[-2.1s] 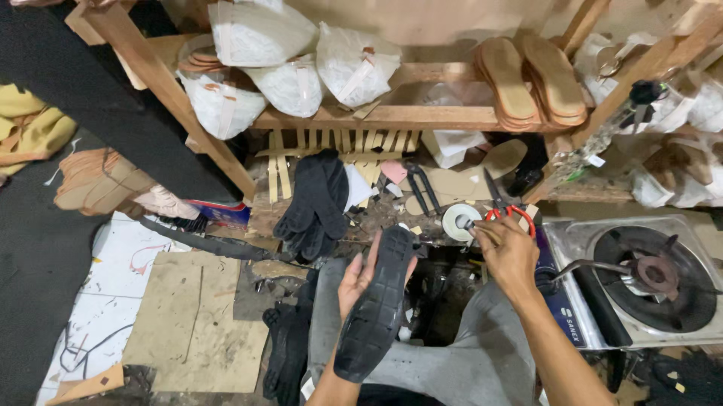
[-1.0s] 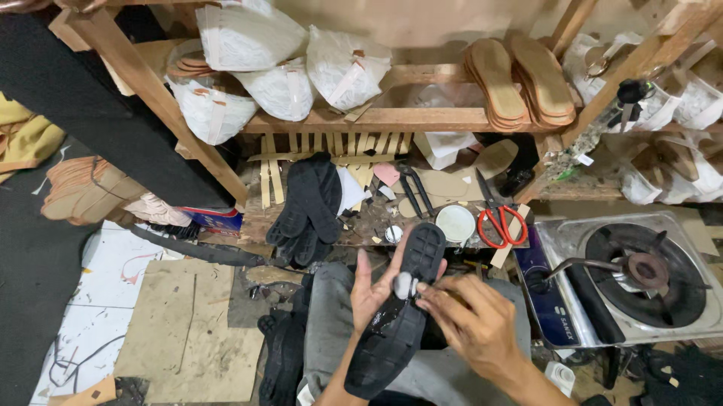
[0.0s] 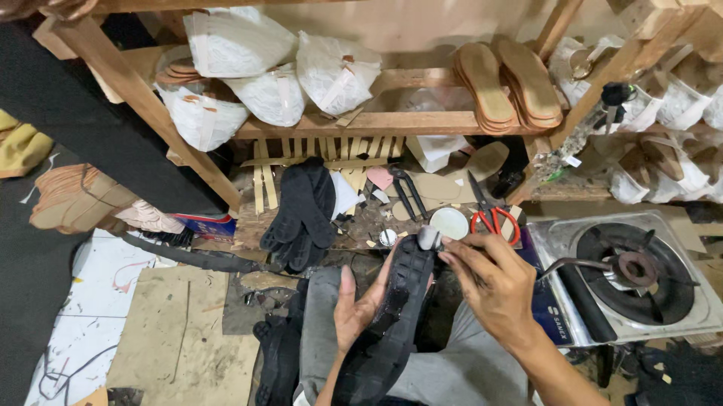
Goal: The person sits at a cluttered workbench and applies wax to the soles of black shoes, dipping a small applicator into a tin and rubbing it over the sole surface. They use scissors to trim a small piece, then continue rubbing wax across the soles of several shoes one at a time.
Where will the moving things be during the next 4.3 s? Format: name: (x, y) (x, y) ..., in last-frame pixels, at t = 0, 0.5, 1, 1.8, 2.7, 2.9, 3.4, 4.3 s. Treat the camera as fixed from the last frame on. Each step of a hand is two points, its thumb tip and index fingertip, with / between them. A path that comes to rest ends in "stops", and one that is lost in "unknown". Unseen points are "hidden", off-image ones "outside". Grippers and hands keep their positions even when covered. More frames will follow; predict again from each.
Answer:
black rubber shoe sole: (391, 323) (384, 318) (370, 314) (395, 277) (403, 276) (397, 285) (398, 304) (396, 293)
small white-tipped applicator: (435, 240) (431, 277) (427, 293) (427, 287) (396, 307) (397, 313) (448, 237) (400, 337)
left hand: (340, 268)/(405, 247) (334, 262)/(400, 241) (349, 267)/(380, 250) (364, 272)/(393, 226) (367, 250)/(405, 226) (359, 255)/(404, 232) (356, 269)/(414, 253) (361, 261)/(406, 241)
right hand: (445, 259)/(449, 245) (441, 290)/(445, 273) (437, 314)/(441, 298) (434, 307)/(439, 293) (406, 324)/(408, 309) (405, 327)/(405, 311) (455, 257)/(456, 243) (412, 357)/(413, 347)

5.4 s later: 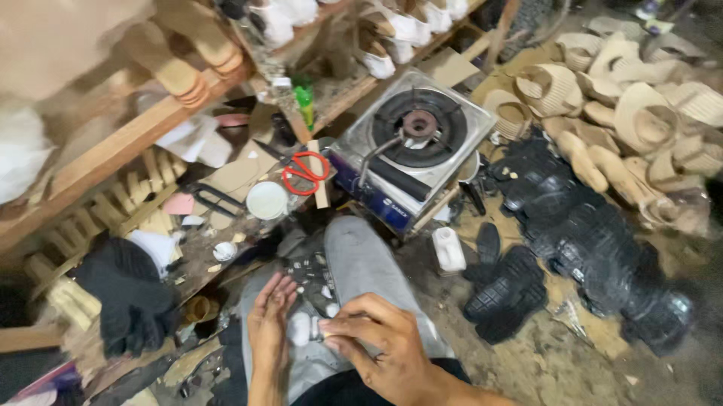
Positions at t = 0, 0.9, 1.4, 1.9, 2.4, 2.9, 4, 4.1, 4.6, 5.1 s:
black rubber shoe sole: hidden (54, 299) (225, 368) (230, 312) (208, 285) (209, 283) (206, 279) (204, 279) (190, 286) (194, 304)
small white-tipped applicator: (311, 329) (302, 229) (268, 195) (235, 216) (209, 305) (210, 310) (227, 322) (221, 337) (223, 289) (225, 320)
left hand: (282, 282)/(282, 265) (78, 309)/outside (198, 384)/(216, 343) (195, 317)/(204, 278) (148, 313)/(178, 251) (146, 312)/(173, 249) (151, 301)/(172, 252) (146, 297)/(171, 251) (154, 301)/(165, 246) (157, 330)/(179, 262)
right hand: (328, 340)/(325, 323) (307, 234)/(306, 224) (268, 199)/(265, 193) (243, 222)/(240, 208) (229, 305)/(217, 290) (230, 316)/(213, 305) (246, 332)/(234, 322) (245, 334)/(234, 324) (244, 307)/(234, 297) (245, 313)/(228, 303)

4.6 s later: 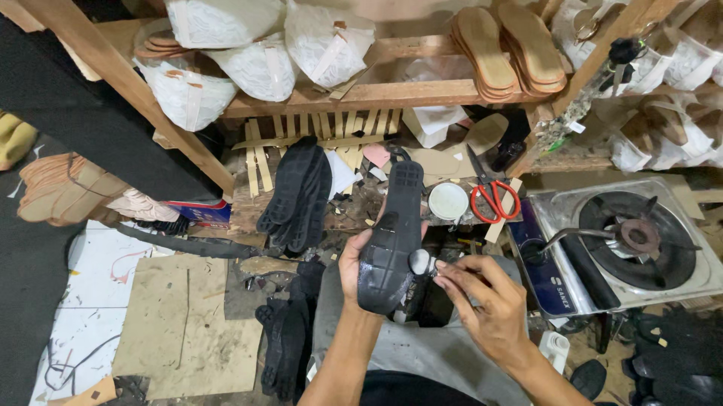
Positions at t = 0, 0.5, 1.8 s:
black rubber shoe sole: (392, 239) (391, 256) (390, 288)
small white-tipped applicator: (429, 265) (419, 292) (397, 277)
left hand: (365, 231)/(395, 195) (359, 256)/(397, 216) (346, 252)/(396, 228)
right hand: (434, 292)/(437, 280) (434, 298)/(436, 282) (404, 291)/(406, 276)

